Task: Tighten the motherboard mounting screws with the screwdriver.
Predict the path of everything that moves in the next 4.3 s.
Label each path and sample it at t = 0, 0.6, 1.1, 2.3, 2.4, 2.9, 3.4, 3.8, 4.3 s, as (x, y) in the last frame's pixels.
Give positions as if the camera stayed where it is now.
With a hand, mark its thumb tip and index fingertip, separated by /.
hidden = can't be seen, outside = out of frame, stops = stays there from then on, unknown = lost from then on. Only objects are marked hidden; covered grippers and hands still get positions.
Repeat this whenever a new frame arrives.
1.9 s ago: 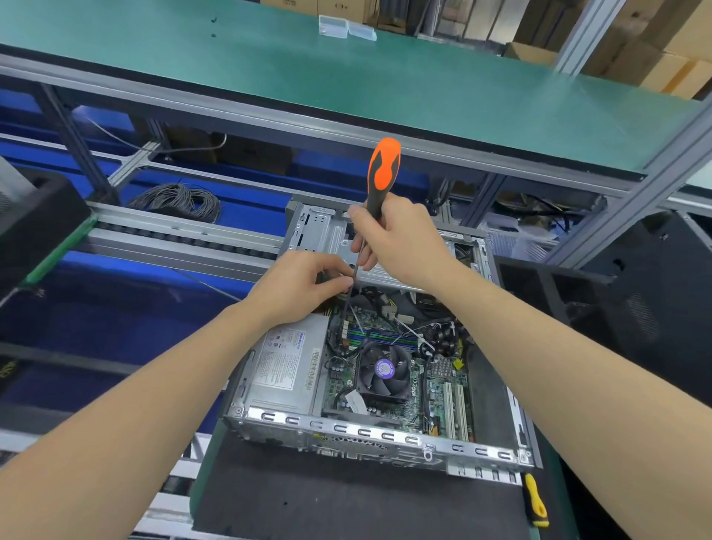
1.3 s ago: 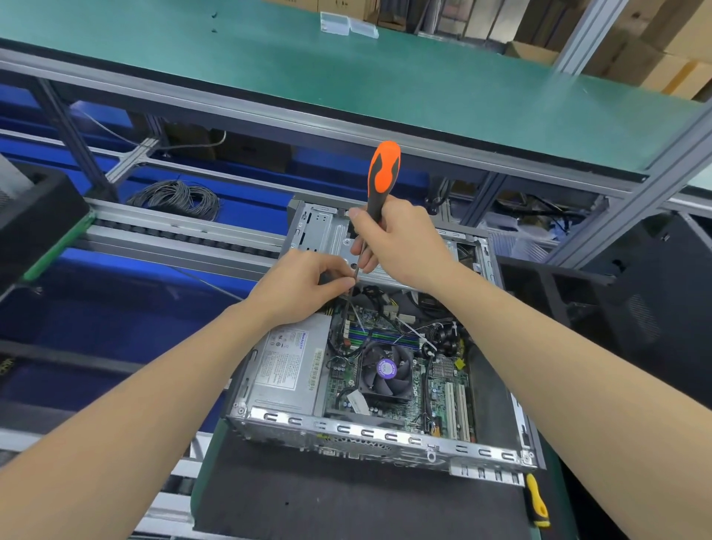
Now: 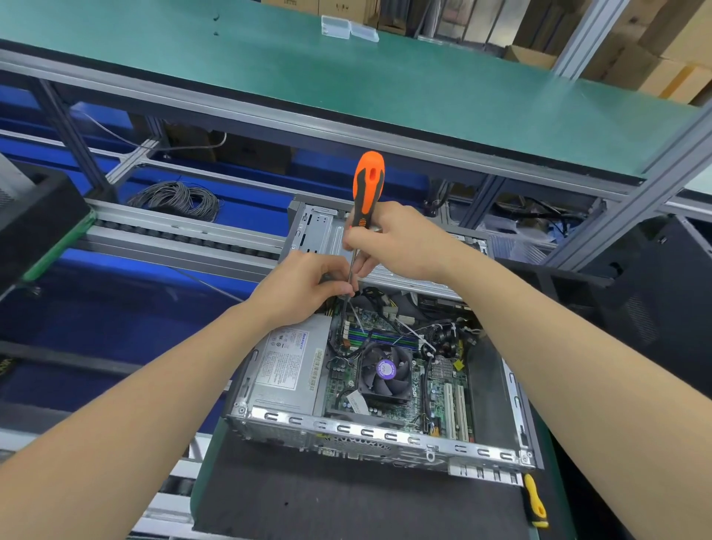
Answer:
orange and black screwdriver: (363, 212) (361, 228) (358, 213) (468, 131) (476, 135) (467, 180) (377, 216) (367, 209) (356, 238)
left hand: (349, 287)/(351, 289) (360, 293)/(352, 294) (364, 294)/(332, 290) (367, 303)/(357, 298) (359, 299)/(352, 297) (338, 261)/(339, 262) (368, 287)/(372, 295) (366, 268)/(368, 287) (348, 288)/(339, 300)
right hand: (348, 237)/(356, 247) (340, 210)/(362, 190) (333, 234)/(346, 228) (439, 154)/(445, 151) (446, 153)/(451, 153) (432, 187)/(439, 193) (358, 218)/(365, 241) (348, 211)/(354, 231) (337, 241)/(346, 260)

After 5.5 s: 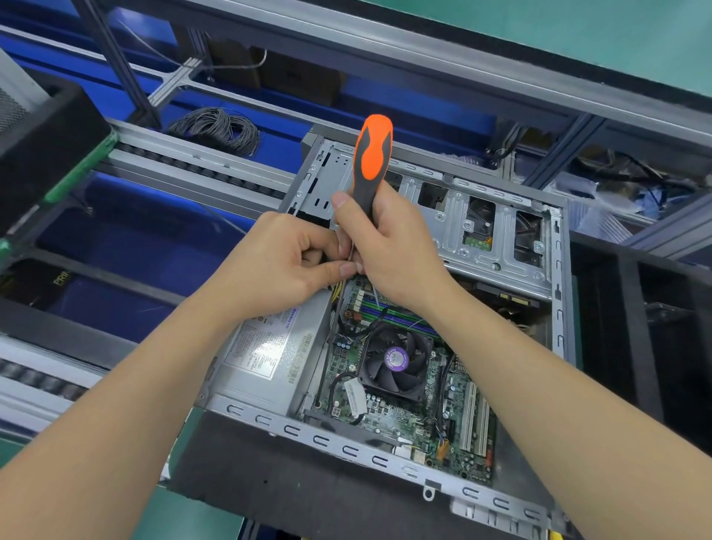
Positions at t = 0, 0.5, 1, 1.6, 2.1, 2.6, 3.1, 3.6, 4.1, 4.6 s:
orange and black screwdriver: (364, 196) (354, 191) (354, 195) (346, 203) (327, 270) (357, 315) (369, 341) (356, 332) (350, 293) (344, 278)
left hand: (353, 266)/(327, 278) (349, 265)/(326, 276) (347, 267)/(323, 278) (342, 269)/(334, 276) (315, 335)/(313, 314) (370, 362)/(373, 363) (336, 397)/(287, 328) (356, 375)/(355, 317) (365, 357)/(352, 330) (344, 366)/(355, 327)
right hand: (338, 198)/(348, 223) (328, 197)/(341, 221) (326, 200)/(337, 226) (315, 219)/(325, 234) (316, 315)/(310, 285) (288, 208)/(404, 250) (387, 339)/(350, 352) (223, 240)/(368, 289) (322, 336)/(313, 324) (172, 297)/(321, 300)

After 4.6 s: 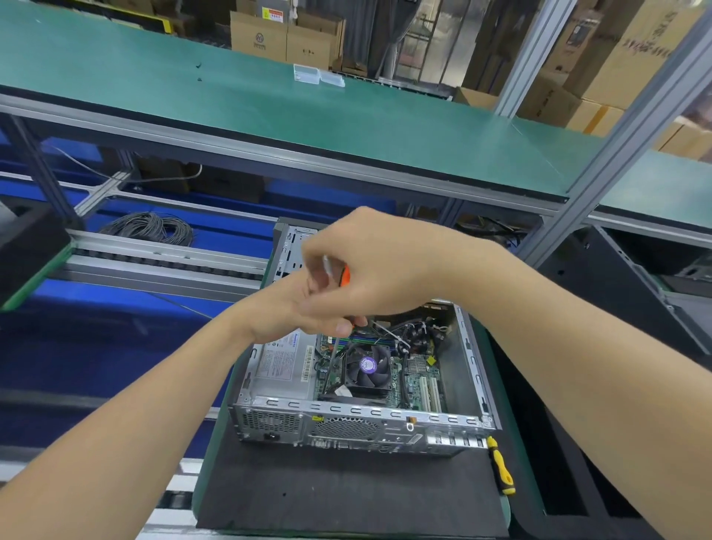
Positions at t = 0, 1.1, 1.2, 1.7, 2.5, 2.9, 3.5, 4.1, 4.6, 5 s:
orange and black screwdriver: (346, 281) (351, 315) (352, 316) (346, 314) (350, 315) (349, 307) (351, 315) (331, 260) (331, 252) (348, 229)
left hand: (350, 331)/(346, 323) (373, 342)/(368, 334) (377, 346)/(378, 327) (344, 341)/(366, 326) (361, 338)/(367, 324) (344, 338)/(341, 323) (367, 344)/(374, 323) (307, 303)/(313, 311) (305, 290)/(317, 301) (319, 285)/(333, 292)
right hand: (290, 284)/(345, 283) (300, 275)/(359, 275) (317, 279)/(357, 278) (340, 311)/(339, 299) (336, 296)/(343, 299) (345, 308)/(334, 297) (331, 310)/(344, 291) (318, 278)/(317, 283) (319, 261)/(321, 270) (334, 241)/(339, 249)

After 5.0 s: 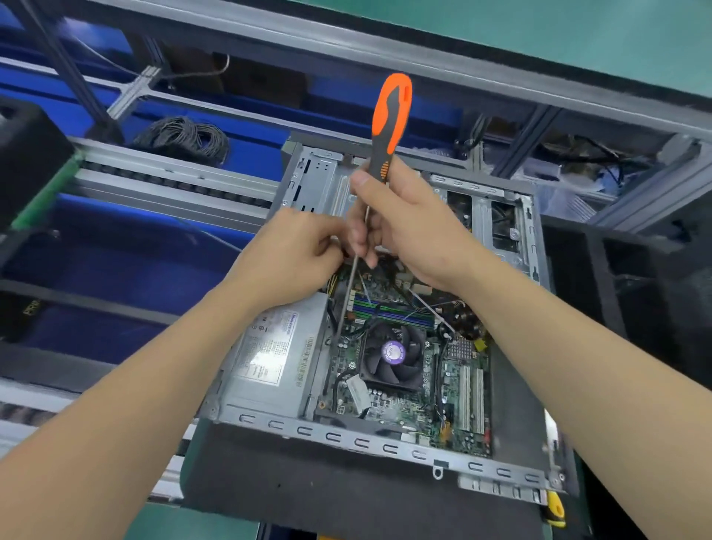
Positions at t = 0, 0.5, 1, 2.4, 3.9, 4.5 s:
orange and black screwdriver: (379, 163) (653, 63) outside (516, 240) (522, 253) (491, 304)
left hand: (333, 245)/(349, 259) (405, 370)/(393, 324) (424, 333)/(409, 329) (429, 412)/(444, 390) (433, 412)/(462, 390) (461, 413)/(476, 404)
right hand: (354, 181)/(361, 194) (596, 86)/(595, 105) (678, 95)/(675, 121) (495, 242)/(495, 274) (499, 255)/(496, 284) (488, 337)/(496, 352)

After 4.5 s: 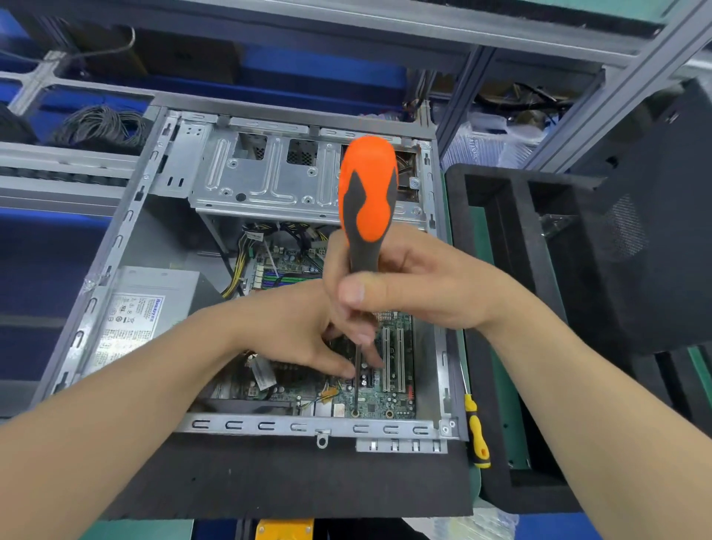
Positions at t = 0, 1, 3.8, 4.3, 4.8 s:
orange and black screwdriver: (364, 256) (400, 330) (419, 361) (415, 272) (413, 313)
left hand: (359, 375)/(376, 363) (390, 391)/(394, 390) (415, 376)/(420, 363) (447, 384)/(426, 322) (392, 360)/(388, 355)
right hand: (333, 290)/(342, 306) (367, 281)/(421, 289) (246, 490)/(366, 331) (352, 283)/(397, 295) (375, 334)/(336, 306)

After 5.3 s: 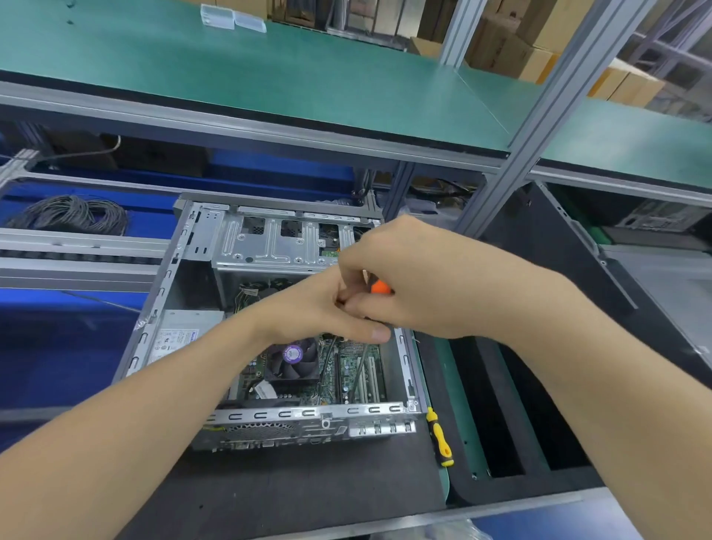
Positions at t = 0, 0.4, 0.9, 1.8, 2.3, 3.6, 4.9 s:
orange and black screwdriver: (379, 291) (376, 320) (343, 288) (325, 238) (372, 168) (363, 253) (363, 256)
left hand: (386, 336)/(385, 317) (369, 333)/(366, 328) (334, 328)/(350, 308) (314, 322)/(329, 327) (340, 360)/(345, 350) (365, 314)/(365, 325) (365, 317)/(368, 325)
right hand: (378, 330)/(356, 314) (370, 323)/(347, 317) (322, 274)/(338, 248) (315, 247)/(320, 262) (360, 177)/(361, 191) (352, 259)/(358, 272) (352, 263)/(358, 273)

